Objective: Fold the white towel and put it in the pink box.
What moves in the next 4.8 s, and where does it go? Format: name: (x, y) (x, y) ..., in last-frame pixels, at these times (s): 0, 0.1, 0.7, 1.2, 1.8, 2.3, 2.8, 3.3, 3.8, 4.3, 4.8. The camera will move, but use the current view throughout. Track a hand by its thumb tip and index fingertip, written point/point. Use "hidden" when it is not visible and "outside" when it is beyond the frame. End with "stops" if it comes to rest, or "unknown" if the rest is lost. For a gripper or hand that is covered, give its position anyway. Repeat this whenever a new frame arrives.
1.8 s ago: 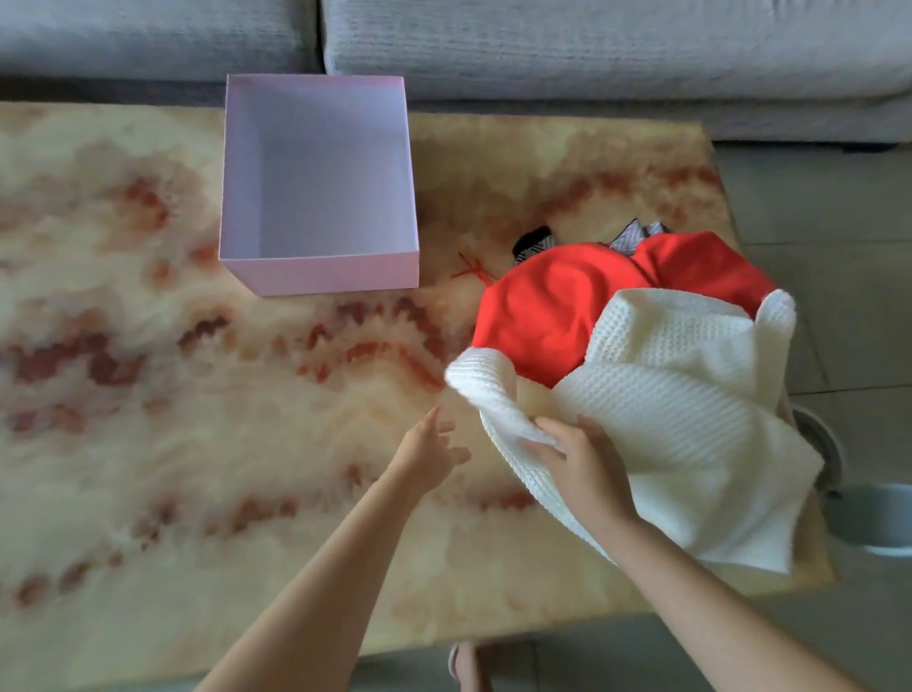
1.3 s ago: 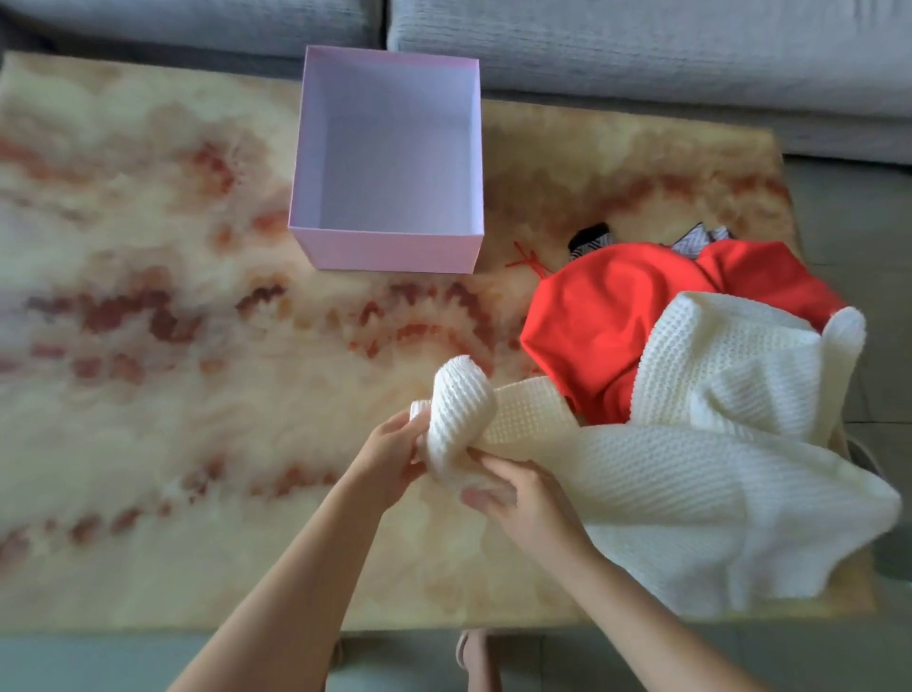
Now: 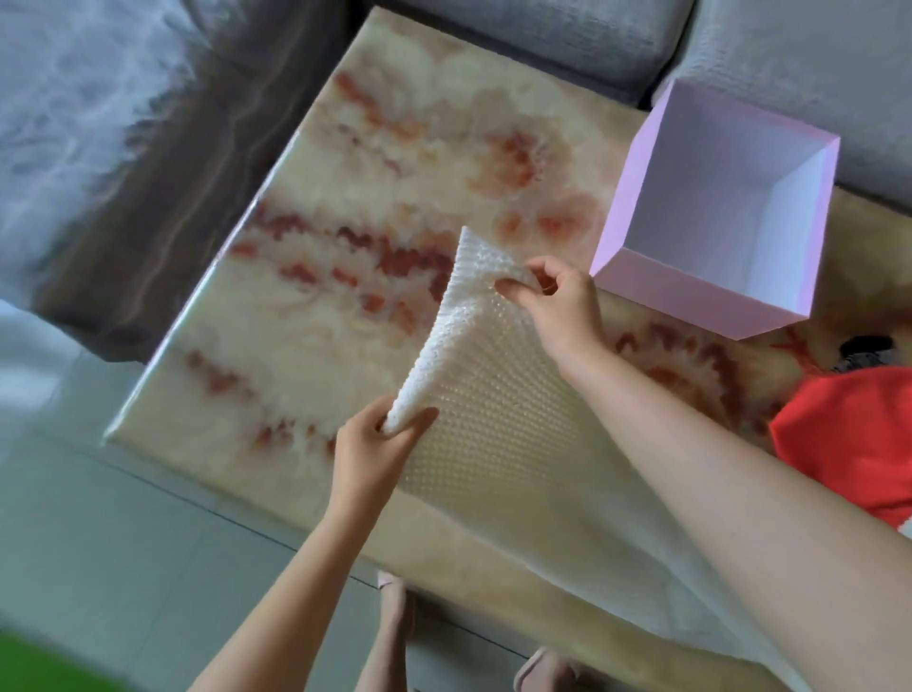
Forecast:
white knitted towel: (570, 499) (522, 491) (375, 422) (353, 408) (346, 399) (339, 413) (342, 364) (357, 378) (370, 396) (373, 409) (385, 400)
left hand: (434, 409)/(407, 432) (366, 387)/(332, 414) (218, 396)/(191, 380) (155, 379)/(145, 394) (134, 375)/(110, 389) (127, 405)/(114, 411) (201, 392)/(166, 356) (194, 391)/(174, 349) (146, 439)/(101, 447) (102, 450)/(93, 452) (191, 397)/(157, 372)
right hand: (491, 281)/(507, 277) (435, 266)/(456, 262) (296, 302)/(327, 250) (327, 316)/(329, 275) (332, 262)/(334, 227) (262, 369)/(257, 312) (251, 396)/(236, 343) (235, 423)/(233, 347) (322, 530)/(329, 500) (283, 532)/(295, 540) (310, 433)/(300, 385)

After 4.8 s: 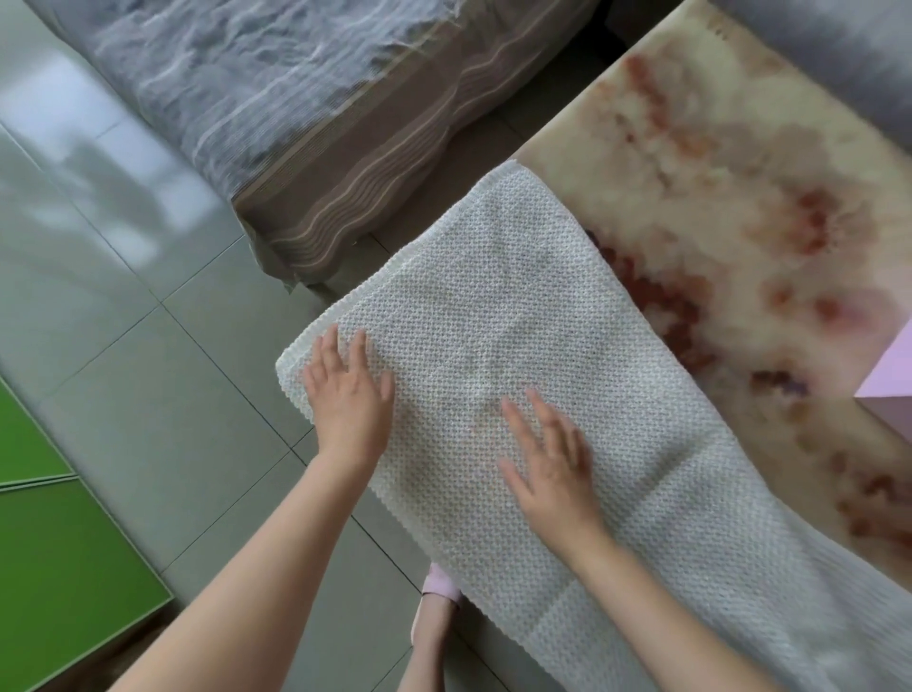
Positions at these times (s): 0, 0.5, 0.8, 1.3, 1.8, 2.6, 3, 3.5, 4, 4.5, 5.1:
white knitted towel: (606, 457) (600, 497) (609, 519) (627, 505) (644, 515) (727, 589) (761, 620) outside outside outside outside
left hand: (387, 363)/(360, 322) (639, 388)/(642, 329) (635, 400)/(640, 343) (645, 377)/(634, 323) (659, 368)/(653, 309) (777, 525)/(789, 447) (831, 554)/(836, 458) (908, 668)/outside outside outside outside
right hand: (500, 454)/(505, 396) (702, 415)/(711, 422) (679, 456)/(695, 461) (760, 396)/(772, 391) (782, 420)/(802, 406) outside outside outside outside outside outside

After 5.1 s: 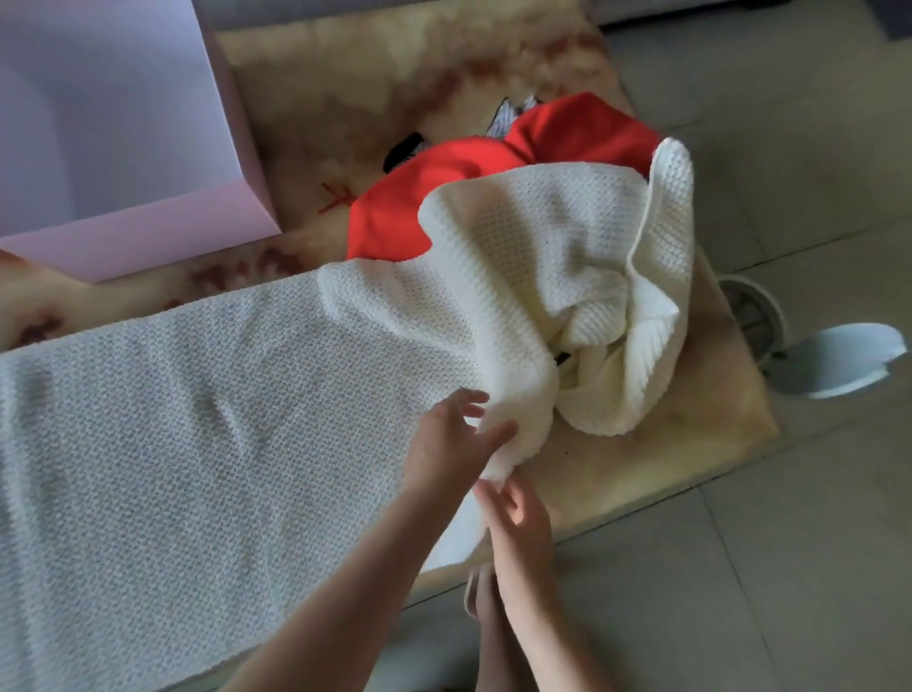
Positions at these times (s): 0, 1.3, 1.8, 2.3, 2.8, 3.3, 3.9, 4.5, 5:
white knitted towel: (356, 414) (451, 408) (435, 392) (439, 388) (515, 386) (545, 382) (538, 371) (570, 370) (571, 376)
left hand: (515, 419)/(494, 398) (521, 274)/(490, 205) (408, 267)/(403, 216) (462, 250)/(436, 206) (599, 205)/(588, 186) (677, 177)/(659, 148) (587, 211)/(610, 187) (629, 226)/(624, 196) (675, 238)/(662, 219)
right hand: (474, 483)/(472, 470) (562, 431)/(571, 418) (481, 442)/(480, 421) (504, 397)/(512, 403) (732, 459)/(780, 473) (767, 406)/(742, 399) (657, 391)/(658, 378) (832, 342)/(819, 342) (686, 415)/(697, 426)

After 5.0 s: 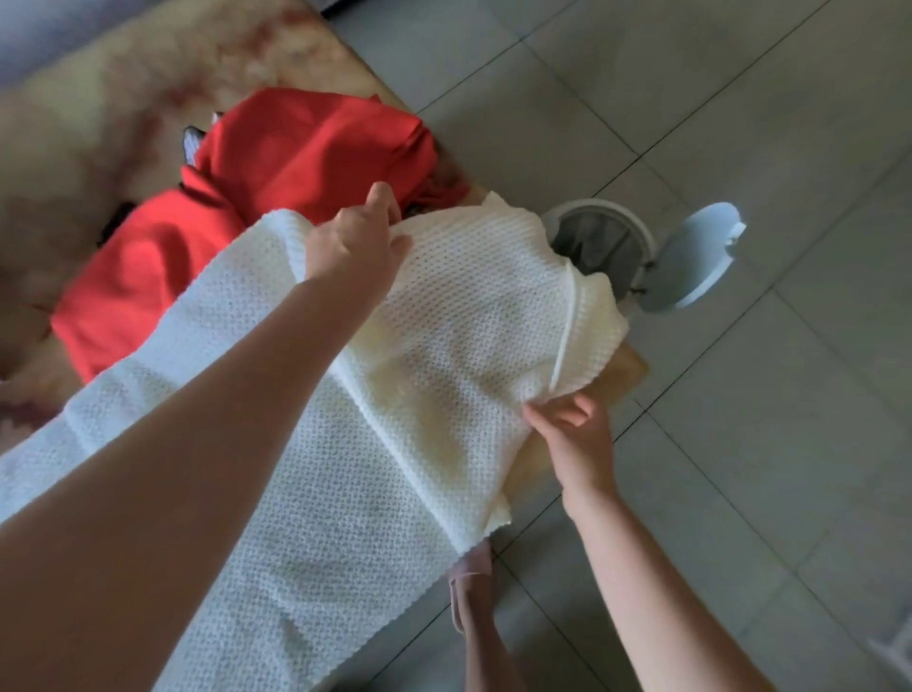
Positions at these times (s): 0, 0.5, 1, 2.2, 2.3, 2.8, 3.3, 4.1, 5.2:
white knitted towel: (363, 421) (368, 425) (374, 418) (247, 501) (253, 500) (95, 606) outside outside outside
left hand: (407, 225)/(389, 208) (397, 201)/(382, 191) (380, 194)/(399, 144) (258, 336)/(211, 267) (252, 320)/(222, 276) outside (148, 557)/(143, 545) outside outside
right hand: (516, 404)/(545, 402) (581, 381)/(570, 349) (591, 399)/(644, 360) (414, 457)/(479, 422) (419, 458)/(454, 423) outside/(150, 687) (278, 480)/(213, 427) (39, 537)/(31, 535) outside

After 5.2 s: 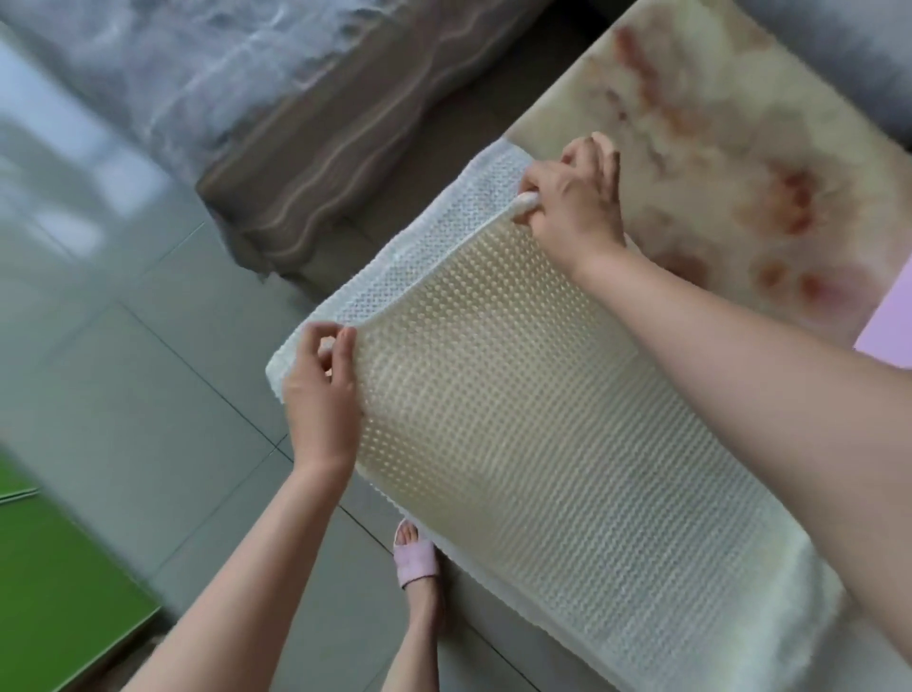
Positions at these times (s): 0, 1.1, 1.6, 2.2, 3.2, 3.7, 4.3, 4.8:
white knitted towel: (570, 435) (528, 386) (531, 383) (515, 378) (556, 408) (569, 406) (572, 413) (579, 429)
left hand: (349, 325)/(354, 343) (309, 374)/(289, 372) (294, 370)/(264, 371) (290, 382)/(305, 390) (292, 370)/(258, 369) (282, 363)/(260, 356) (256, 364)/(238, 353) (559, 365)/(542, 303)
right hand: (523, 194)/(522, 191) (506, 169)/(536, 190) (529, 176)/(555, 132) (484, 204)/(504, 165) (408, 563)/(416, 521) (428, 543)/(438, 499) (432, 537)/(430, 498) (718, 350)/(724, 332)

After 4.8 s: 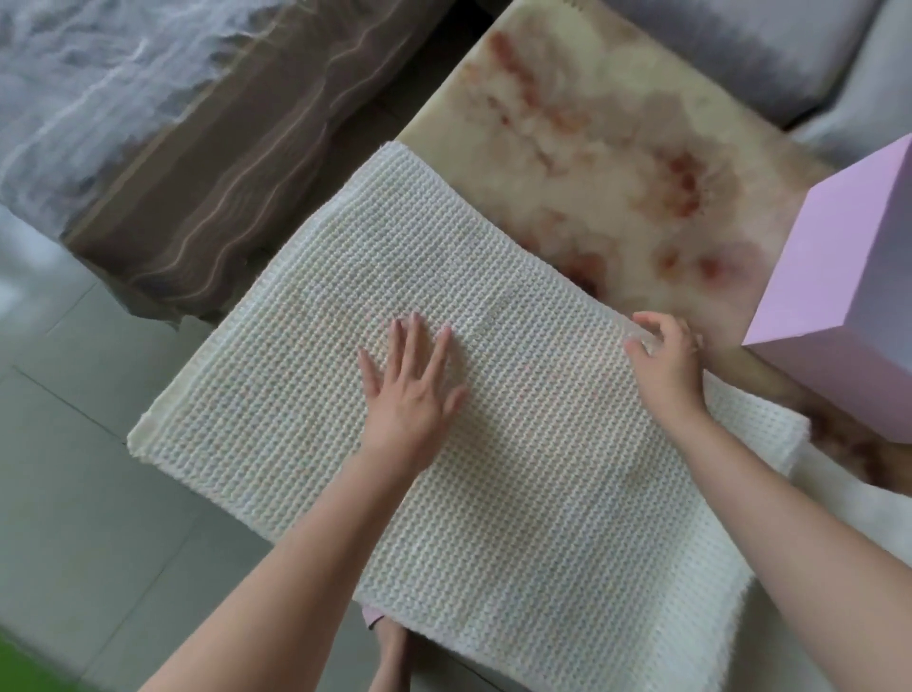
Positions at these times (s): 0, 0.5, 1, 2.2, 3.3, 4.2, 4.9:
white knitted towel: (499, 442) (525, 457) (533, 467) (642, 525) (721, 596) (808, 654) (857, 689)
left hand: (465, 380)/(441, 318) (510, 377)/(486, 311) (598, 374)/(588, 310) (791, 577)/(809, 511) (845, 674)/(900, 642) outside outside
right hand: (627, 341)/(631, 322) (644, 362)/(666, 361) (673, 343)/(682, 349) outside outside outside outside

